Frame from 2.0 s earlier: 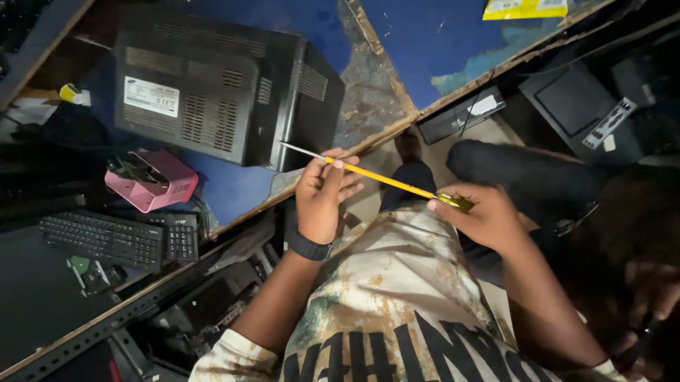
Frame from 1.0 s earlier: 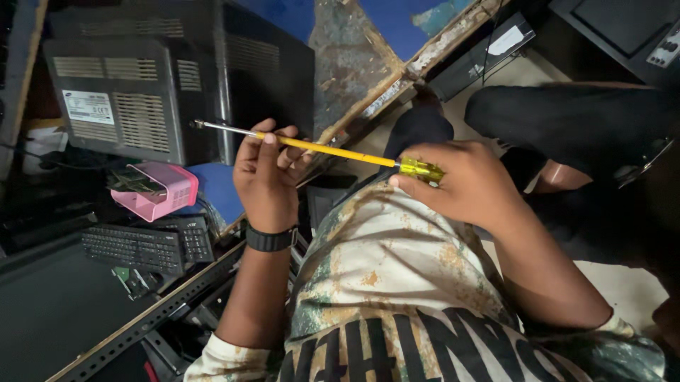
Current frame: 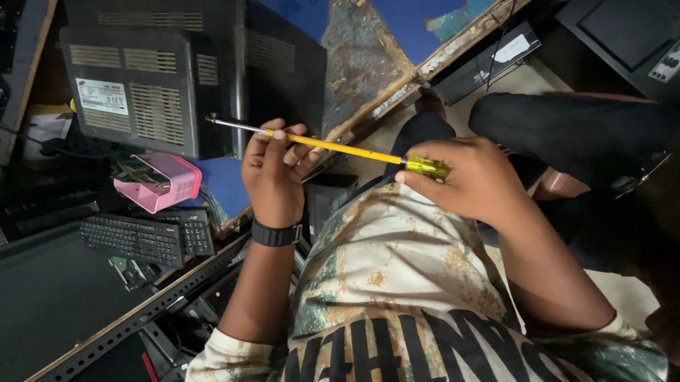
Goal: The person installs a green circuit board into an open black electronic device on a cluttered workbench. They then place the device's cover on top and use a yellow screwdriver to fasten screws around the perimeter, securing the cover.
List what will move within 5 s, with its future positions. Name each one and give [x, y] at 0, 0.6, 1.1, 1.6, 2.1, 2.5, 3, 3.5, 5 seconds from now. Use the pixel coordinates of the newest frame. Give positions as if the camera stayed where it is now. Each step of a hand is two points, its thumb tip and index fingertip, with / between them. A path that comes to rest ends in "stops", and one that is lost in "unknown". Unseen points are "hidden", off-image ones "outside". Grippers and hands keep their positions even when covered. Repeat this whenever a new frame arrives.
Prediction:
long yellow screwdriver: [331, 146] [333, 149] [341, 148] [341, 146] [340, 143] [344, 145] [352, 146] [351, 146] [345, 160]
left hand: [275, 134]/[279, 123] [276, 135]/[280, 124] [283, 129]/[288, 128] [291, 124]/[293, 136] [295, 132]/[293, 124] [300, 137]/[294, 124] [307, 143]/[299, 126] [315, 135]/[307, 128] [152, 128]/[155, 118]
right hand: [402, 180]/[411, 158] [403, 183]/[412, 161] [406, 172]/[411, 168] [410, 177]/[414, 158] [402, 175]/[410, 158] [411, 166]/[418, 161] [424, 152]/[435, 168] [421, 172]/[421, 155] [415, 188]/[420, 182]

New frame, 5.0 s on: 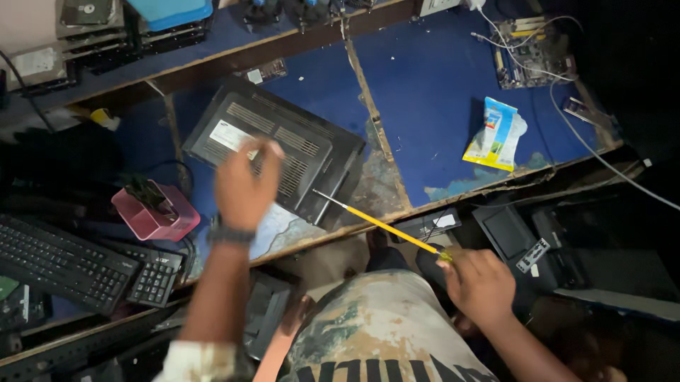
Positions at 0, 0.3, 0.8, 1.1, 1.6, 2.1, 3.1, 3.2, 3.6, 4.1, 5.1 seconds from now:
long yellow screwdriver: [393, 230] [394, 237] [397, 236] [396, 237] [398, 238] [395, 245] [396, 248] [394, 246] [398, 239] [389, 247] [397, 239]
left hand: [272, 156]/[271, 151] [278, 122]/[236, 102] [284, 127]/[240, 105] stops
right hand: [445, 264]/[452, 259] [443, 271]/[449, 263] [441, 275]/[450, 267] [444, 267]/[450, 263] [443, 274]/[450, 267] [437, 271]/[435, 284] [432, 290]/[445, 274] [435, 285]/[444, 275] [446, 271]/[442, 276] [434, 279]/[436, 287] [442, 277]/[456, 275]

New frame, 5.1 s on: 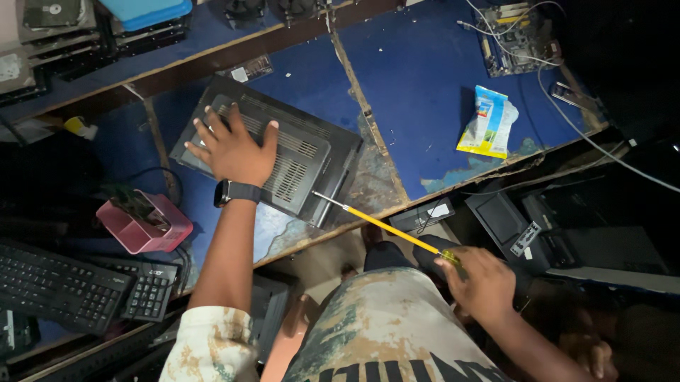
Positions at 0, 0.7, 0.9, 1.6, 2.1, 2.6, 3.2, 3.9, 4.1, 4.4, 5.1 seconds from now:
long yellow screwdriver: [393, 230] [393, 236] [390, 234] [390, 234] [389, 242] [390, 237] [394, 235] [392, 234] [391, 238] [383, 244] [422, 140]
left hand: [273, 126]/[230, 106] [273, 126]/[231, 107] [272, 126]/[230, 106] [270, 126]/[228, 106] [271, 126]/[228, 106] [271, 126]/[228, 106] [273, 126]/[230, 106] [272, 126]/[231, 106] [272, 125]/[230, 106] [272, 126]/[229, 106] [257, 126]/[231, 113]
right hand: [440, 263]/[453, 261] [438, 269]/[448, 255] [439, 263]/[445, 256] [433, 265]/[445, 260] [434, 264]/[435, 286] [436, 268]/[442, 261] [443, 267]/[449, 264] [439, 273]/[442, 268] [434, 268]/[438, 268] [428, 269]/[424, 298] [415, 182]/[414, 181]

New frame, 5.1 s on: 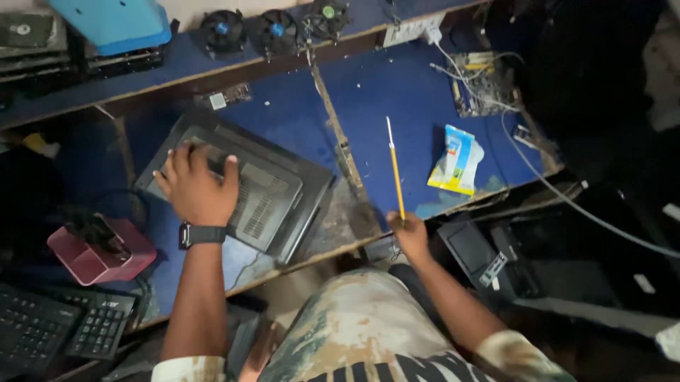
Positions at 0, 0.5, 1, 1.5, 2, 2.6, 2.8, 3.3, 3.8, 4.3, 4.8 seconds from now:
long yellow screwdriver: [396, 178] [368, 146] [369, 135] [324, 173] [329, 186] [328, 242] [326, 243] [328, 250] [348, 239] [346, 239] [351, 235]
left hand: [233, 161]/[208, 147] [232, 164]/[202, 150] [210, 163]/[199, 154] [324, 245]/[321, 230] [297, 246]/[296, 227] [224, 220]/[219, 213] [214, 225]/[206, 217] [218, 236]/[219, 233] [231, 249]/[236, 240] [229, 255]/[223, 238] [218, 245]/[218, 228]
right hand: [388, 218]/[387, 216] [372, 174]/[377, 172] [374, 163]/[377, 163] [330, 241]/[329, 241] [335, 246]/[327, 249] [367, 268]/[370, 266] [364, 269]/[369, 268] [370, 273]/[370, 265] [389, 247]/[398, 236] [387, 249]/[395, 236] [398, 241]/[406, 225]

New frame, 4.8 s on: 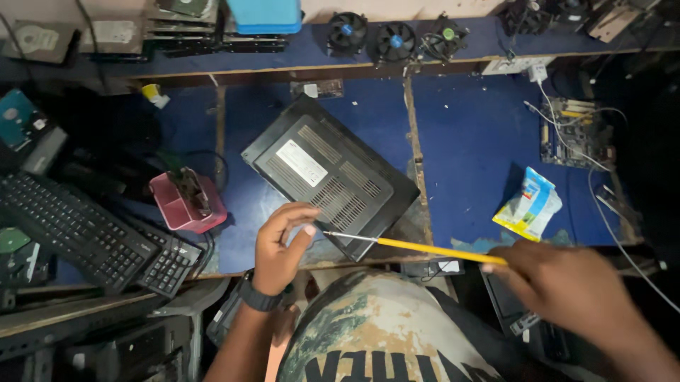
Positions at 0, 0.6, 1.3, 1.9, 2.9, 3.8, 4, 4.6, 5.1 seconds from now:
long yellow screwdriver: [436, 250] [438, 220] [416, 221] [400, 235] [386, 242] [386, 246] [386, 250] [386, 263] [388, 270]
left hand: [313, 227]/[315, 212] [401, 237]/[408, 218] [376, 241]/[381, 225] [369, 249]/[376, 236] [374, 257]/[373, 241] [372, 256]/[370, 243] [376, 263]/[370, 246] [375, 259]/[377, 246] [372, 260]/[376, 245]
right hand: [488, 271]/[495, 257] [521, 230]/[528, 213] [408, 248]/[397, 187] [393, 251]/[384, 213] [382, 255]/[368, 222] [384, 258]/[371, 226] [384, 258]/[374, 227] [387, 263]/[375, 235] [386, 267]/[374, 242]

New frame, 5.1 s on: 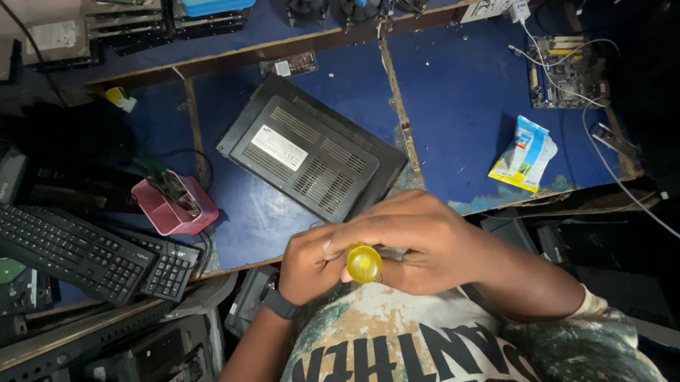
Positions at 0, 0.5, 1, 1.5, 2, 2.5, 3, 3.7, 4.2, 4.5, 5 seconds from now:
long yellow screwdriver: [363, 262] [364, 263] [364, 263] [364, 264] [361, 264] [346, 249] [360, 251] [357, 258] [349, 264] [323, 260] [352, 231]
left hand: [354, 249]/[356, 233] [353, 250]/[355, 233] [351, 251]/[355, 233] [352, 250]/[355, 234] [353, 245]/[351, 232] [345, 248]/[353, 235] [358, 249]/[353, 227] [353, 252]/[342, 237] [351, 258]/[337, 238] [340, 264]/[336, 243] [338, 248]/[340, 229]
right hand: [352, 265]/[334, 242] [352, 268]/[335, 243] [351, 266]/[337, 242] [351, 267]/[337, 242] [343, 289]/[341, 239] [356, 261]/[332, 219] [339, 262]/[336, 230] [336, 276]/[328, 240] [336, 278]/[338, 238] [349, 261]/[306, 232] [329, 273]/[309, 225]

